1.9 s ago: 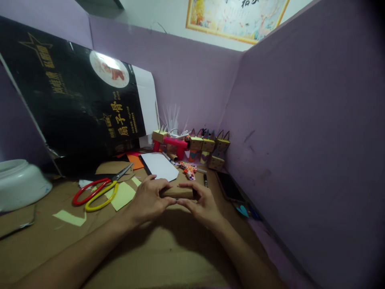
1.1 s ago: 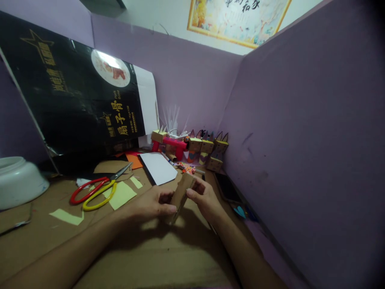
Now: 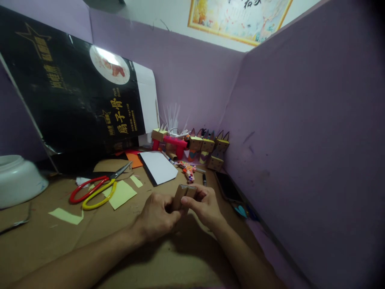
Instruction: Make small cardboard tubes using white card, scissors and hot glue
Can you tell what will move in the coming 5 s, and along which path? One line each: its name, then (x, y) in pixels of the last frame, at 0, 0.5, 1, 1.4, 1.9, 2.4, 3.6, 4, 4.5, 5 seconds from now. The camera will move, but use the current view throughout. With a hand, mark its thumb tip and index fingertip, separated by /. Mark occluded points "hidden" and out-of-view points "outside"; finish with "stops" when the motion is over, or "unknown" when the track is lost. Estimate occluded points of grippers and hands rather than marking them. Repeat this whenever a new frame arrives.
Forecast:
brown cardboard tube: (182, 197) (182, 196) (187, 206) (183, 198) (188, 192) (186, 197) (182, 185) (178, 192) (174, 209) (177, 182)
right hand: (181, 200)/(182, 194) (183, 195)/(183, 193) (193, 182)/(191, 186) (188, 182)/(185, 186) (188, 183)/(188, 188) (191, 180)/(190, 182) (194, 187)/(198, 178) (198, 189)/(199, 187) (194, 214)/(184, 199) (193, 196)/(191, 182)

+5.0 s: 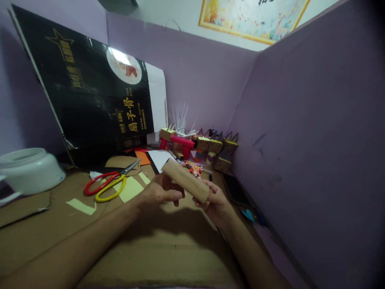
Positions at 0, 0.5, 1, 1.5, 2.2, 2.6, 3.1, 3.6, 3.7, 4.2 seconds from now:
brown cardboard tube: (186, 181) (182, 188) (187, 193) (178, 188) (186, 226) (185, 207) (169, 185) (168, 187) (168, 188) (171, 194)
floral-patterned hot glue gun: (194, 169) (194, 169) (194, 169) (194, 169) (194, 169) (194, 169) (194, 169) (195, 162) (195, 155) (210, 180)
left hand: (183, 195)/(186, 168) (183, 198)/(189, 178) (186, 203)/(191, 187) (176, 198)/(185, 180) (183, 228)/(199, 210) (187, 210)/(190, 204) (174, 183)/(171, 182) (173, 185)/(172, 184) (173, 186)/(172, 184) (174, 192)/(174, 189)
right hand: (202, 195)/(200, 182) (188, 201)/(196, 194) (191, 202)/(201, 204) (196, 212)/(191, 197) (196, 207)/(184, 186) (200, 189)/(194, 177) (208, 174)/(209, 177) (191, 158)/(189, 156) (191, 160)/(192, 160) (205, 193)/(199, 187)

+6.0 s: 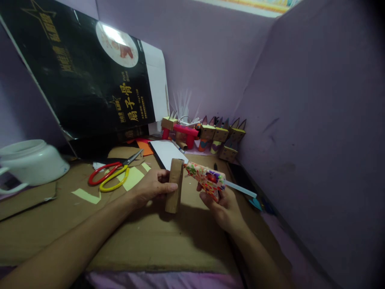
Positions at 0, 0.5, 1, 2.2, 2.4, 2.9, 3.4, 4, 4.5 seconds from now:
brown cardboard tube: (174, 185) (174, 186) (174, 186) (173, 182) (172, 181) (173, 182) (173, 182) (172, 179) (172, 175)
left hand: (180, 187)/(179, 180) (180, 186)/(179, 181) (181, 188)/(180, 182) (179, 182)/(178, 176) (178, 181)/(178, 175) (179, 183)/(178, 178) (179, 181)/(178, 177) (177, 178)/(176, 175) (174, 173)/(174, 174)
right hand: (202, 192)/(201, 192) (202, 191)/(202, 192) (202, 191)/(202, 191) (198, 195)/(199, 195) (198, 196)/(200, 197) (198, 195)/(200, 197) (197, 198)/(198, 196) (197, 199)/(201, 200) (201, 198)/(202, 198)

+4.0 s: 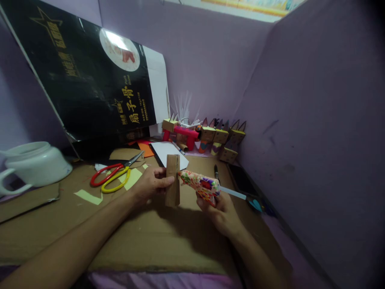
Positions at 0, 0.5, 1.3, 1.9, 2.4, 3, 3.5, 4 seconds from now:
brown cardboard tube: (173, 181) (172, 177) (172, 174) (168, 172) (172, 179) (180, 186) (193, 176) (184, 182)
floral-patterned hot glue gun: (202, 185) (206, 182) (208, 179) (211, 178) (197, 166) (193, 172) (194, 169) (194, 169)
left hand: (178, 179)/(177, 176) (175, 174)/(175, 175) (172, 171)/(175, 173) (165, 165)/(176, 167) (172, 174)/(176, 175) (180, 184)/(181, 180) (153, 170)/(155, 165) unknown
right hand: (197, 200)/(201, 201) (201, 199)/(202, 199) (203, 195)/(197, 188) (206, 194)/(198, 187) (192, 172)/(196, 173) (197, 171)/(195, 173) (195, 180)/(192, 177) (187, 189)/(185, 180)

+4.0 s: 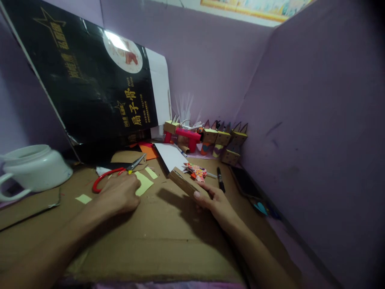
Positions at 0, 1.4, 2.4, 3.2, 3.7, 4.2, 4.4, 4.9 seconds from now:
brown cardboard tube: (189, 186) (185, 198) hidden (194, 198) (194, 201) hidden hidden hidden
pale yellow paper sheet: hidden (181, 188) (183, 198) (181, 199) (187, 199) (178, 200) (177, 197) (177, 201)
right hand: (193, 193)/(190, 184) (190, 201)/(186, 190) (175, 215)/(178, 185) (190, 206)/(182, 189) (186, 209)/(184, 196) (176, 208)/(174, 185) (176, 204)/(172, 193) (175, 208)/(174, 191)

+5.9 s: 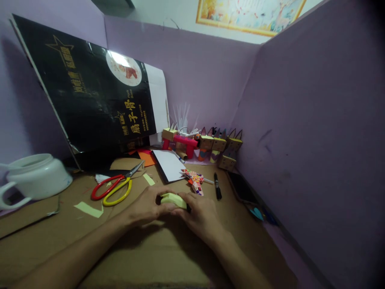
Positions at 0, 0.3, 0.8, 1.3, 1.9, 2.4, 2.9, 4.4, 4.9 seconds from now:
brown cardboard tube: (182, 204) (182, 203) (185, 203) (177, 205) (185, 196) (191, 189) (190, 190) (182, 197) (180, 208)
pale yellow paper sheet: (173, 201) (169, 200) (172, 191) (166, 188) (151, 182) (141, 179) (96, 161) (110, 176) (110, 176)
left hand: (176, 206)/(179, 200) (171, 197)/(171, 194) (163, 193)/(169, 196) (161, 182)/(160, 187) (133, 166)/(135, 166) (135, 171)/(138, 172) (107, 170)/(107, 169) (178, 203)/(186, 194) (173, 211)/(183, 209)
right hand: (173, 211)/(175, 197) (179, 219)/(182, 189) (183, 217)/(180, 201) (184, 219)/(178, 202) (186, 208)/(187, 192) (187, 202)/(189, 188) (187, 201)/(189, 188) (210, 180)/(210, 175) (208, 187)/(205, 184)

